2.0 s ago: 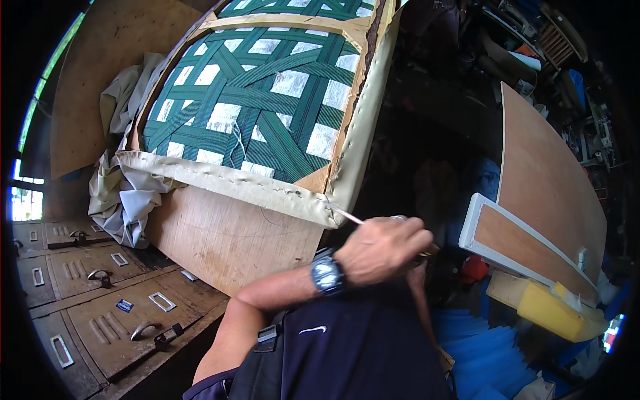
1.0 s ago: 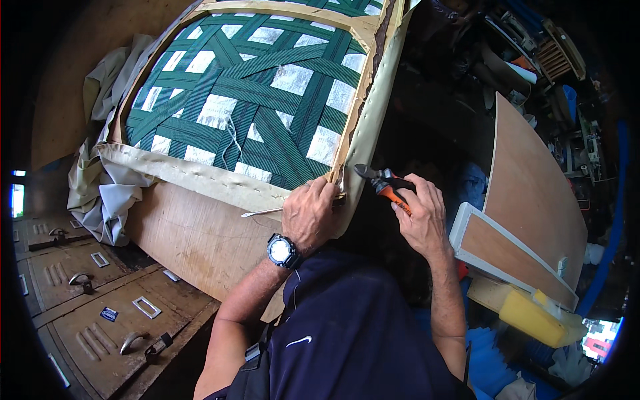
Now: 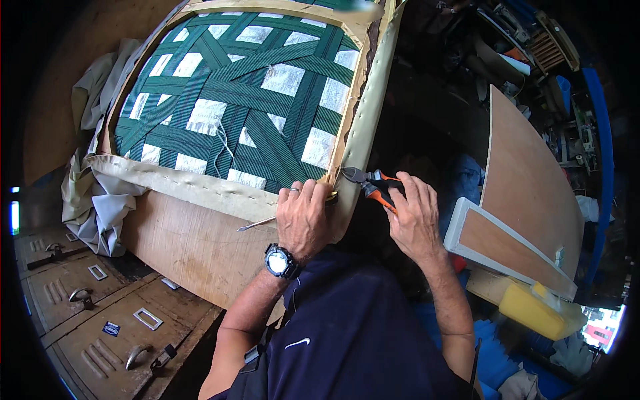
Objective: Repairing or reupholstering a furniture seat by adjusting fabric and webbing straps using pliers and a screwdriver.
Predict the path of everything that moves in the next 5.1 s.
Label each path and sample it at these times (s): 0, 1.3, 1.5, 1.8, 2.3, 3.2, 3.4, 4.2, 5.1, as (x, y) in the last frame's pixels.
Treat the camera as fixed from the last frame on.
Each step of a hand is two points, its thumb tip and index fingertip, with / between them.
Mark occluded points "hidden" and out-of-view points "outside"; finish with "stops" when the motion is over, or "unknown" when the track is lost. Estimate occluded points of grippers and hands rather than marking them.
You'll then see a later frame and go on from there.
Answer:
screwdriver with black and yellow handle: (287, 214) (283, 215) (284, 214) (282, 217) (282, 212) (286, 259) (285, 255) (281, 237) (371, 259)
orange and black cutting pliers: (373, 184) (355, 181) (354, 184) (390, 188) (388, 215) (380, 215) (366, 206) (358, 208) (415, 240)
left hand: (334, 205)/(327, 191) (326, 207)/(325, 187) (326, 206)/(325, 188) (329, 203)/(323, 187) (336, 196)/(324, 185) (331, 234)/(328, 205) (335, 230)/(326, 199) (321, 224)/(327, 202) (417, 295)/(413, 282)
right hand: (393, 209)/(395, 190) (383, 201)/(389, 197) (365, 206)/(377, 203) (387, 199)/(382, 203) (385, 235)/(391, 228) (392, 236)/(395, 220) (385, 226)/(383, 210) (377, 230)/(383, 226) (393, 261)/(395, 261)

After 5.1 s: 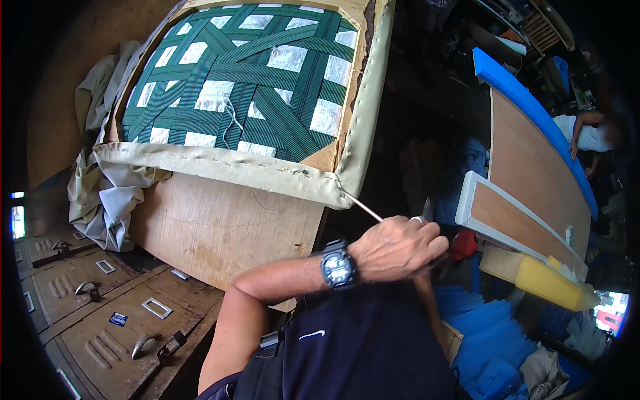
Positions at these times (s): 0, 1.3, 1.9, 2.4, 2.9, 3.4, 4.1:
screwdriver with black and yellow handle: (386, 222) (387, 187) (383, 185) (382, 212) (365, 221) (362, 235) (356, 240)
orange and black cutting pliers: (427, 213) (410, 237) (422, 252) (420, 241) (411, 246) (402, 252) (419, 310)
left hand: (436, 257)/(431, 243) (427, 206)/(428, 199) (427, 198)/(420, 187) (423, 244)/(421, 235) (403, 264)/(398, 258) (405, 274)/(391, 271) (388, 260)/(367, 270)
right hand: (406, 236)/(408, 236) (397, 245)/(398, 248) (411, 254)/(410, 256) (408, 243)/(418, 237) (400, 253)/(403, 254) (393, 264)/(400, 256) (393, 303)/(427, 289)

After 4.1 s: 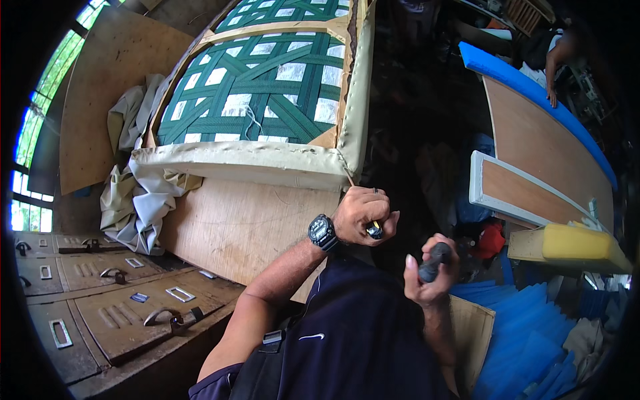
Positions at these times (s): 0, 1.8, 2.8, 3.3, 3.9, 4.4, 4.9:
screwdriver with black and yellow handle: (357, 193) (356, 182) (363, 184) (365, 180) (319, 178) (240, 141) (241, 141)
orange and black cutting pliers: (433, 263) (415, 267) (399, 264) (443, 283) (428, 242) (386, 183) (383, 172)
left hand: (391, 212)/(371, 219) (399, 202)/(373, 207) (392, 216)/(390, 213) (399, 204)/(388, 204) (352, 193)/(356, 188) (275, 122)/(264, 126) (277, 123)/(265, 126)
right hand: (406, 261)/(435, 236) (395, 271)/(413, 254) (390, 267)/(405, 256) (412, 243)/(430, 239) (423, 253)/(442, 243) (405, 198)/(407, 189) (409, 182)/(410, 178)

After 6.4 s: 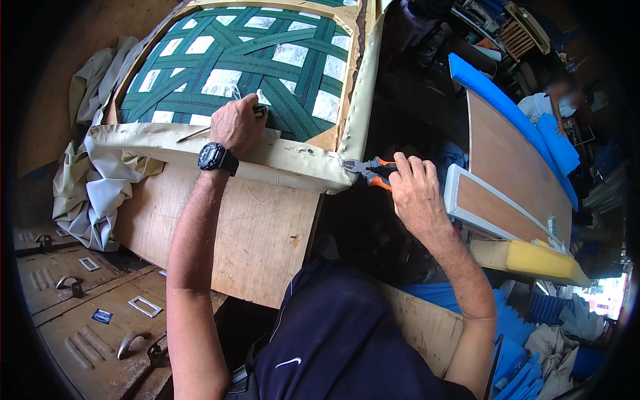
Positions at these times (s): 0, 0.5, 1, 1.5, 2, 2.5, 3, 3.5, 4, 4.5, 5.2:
screwdriver with black and yellow handle: (221, 125) (221, 125) (220, 124) (221, 125) (220, 125) (221, 125) (221, 125) (316, 183) (361, 189) (358, 186) (339, 192)
orange and black cutting pliers: (373, 172) (381, 168) (376, 171) (368, 174) (391, 165) (369, 170) (368, 187) (381, 253) (385, 264) (408, 252) (384, 262)
left hand: (266, 109)/(252, 112) (266, 109)/(252, 112) (266, 109)/(251, 111) (264, 110)/(253, 112) (263, 112)/(252, 112) (263, 111)/(254, 111) (263, 112)/(253, 111) (355, 196)/(338, 193) (407, 220)/(383, 218) (398, 206)/(374, 210) (354, 226)/(356, 221)
right hand: (402, 183)/(403, 179) (406, 184)/(402, 172) (402, 184)/(399, 176) (393, 187)/(397, 181) (396, 188)/(398, 181) (392, 185)/(393, 179) (367, 196)/(360, 202) (369, 262)/(372, 267) (375, 274)/(388, 263) (398, 264)/(424, 244) (378, 266)/(393, 259)

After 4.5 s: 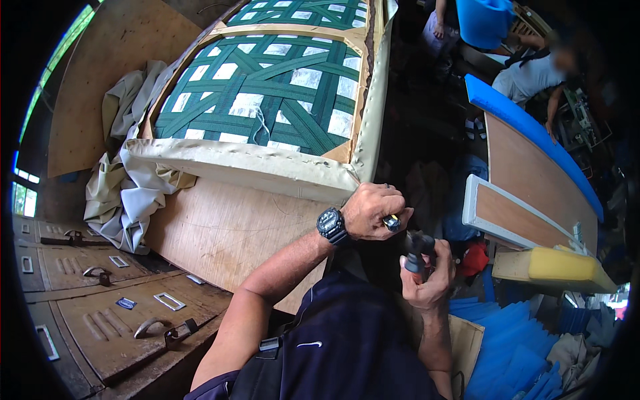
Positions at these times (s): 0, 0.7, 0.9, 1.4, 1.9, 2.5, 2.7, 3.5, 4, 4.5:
screwdriver with black and yellow handle: (367, 192) (357, 203) (362, 209) (350, 198) (343, 192) (339, 196) (339, 199) (243, 149) (264, 147) (258, 151)
orange and black cutting pliers: (417, 254) (397, 266) (403, 280) (400, 274) (392, 262) (362, 244) (349, 290) (374, 197) (359, 182) hidden
left hand: (406, 210)/(382, 214) (372, 235)/(373, 230) (378, 249)/(381, 241) (390, 226)/(369, 228) (377, 222)/(355, 220) (365, 228)/(350, 224) (354, 230)/(353, 226) (280, 137)/(268, 139) (295, 140)/(294, 136) (291, 138)/(287, 133)
right hand: (408, 267)/(432, 245) (391, 271)/(404, 262) (389, 291)/(404, 279) (384, 284)/(402, 266) (380, 277)/(402, 256) (374, 263)/(384, 251) (365, 287)/(370, 276) (391, 219)/(394, 209) (377, 204)/(380, 189) unknown

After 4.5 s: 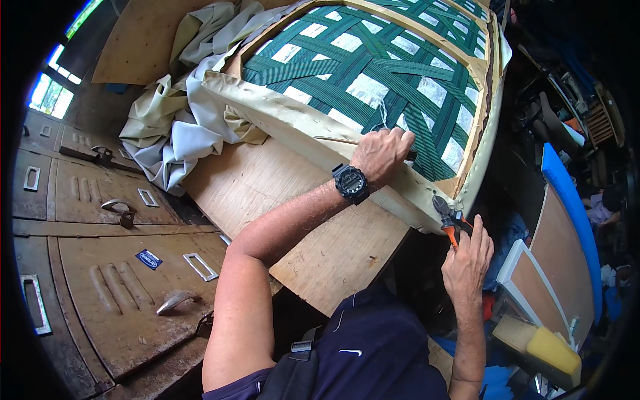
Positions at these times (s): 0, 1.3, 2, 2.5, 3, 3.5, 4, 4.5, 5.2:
screwdriver with black and yellow handle: (364, 144) (370, 144) (360, 145) (358, 147) (356, 146) (355, 143) (406, 190) (391, 198) (395, 205)
orange and black cutting pliers: hidden (456, 227) (456, 226) (449, 218) (447, 212) (471, 216) (452, 252) (470, 230) (450, 217)
left hand: (403, 147)/(401, 141) (403, 146)/(403, 141) (395, 147)/(397, 140) (392, 148)/(394, 140) (392, 146)/(393, 141) (393, 147)/(388, 140) (432, 205)/(445, 192) (412, 212)/(429, 210) (426, 223)/(432, 216)

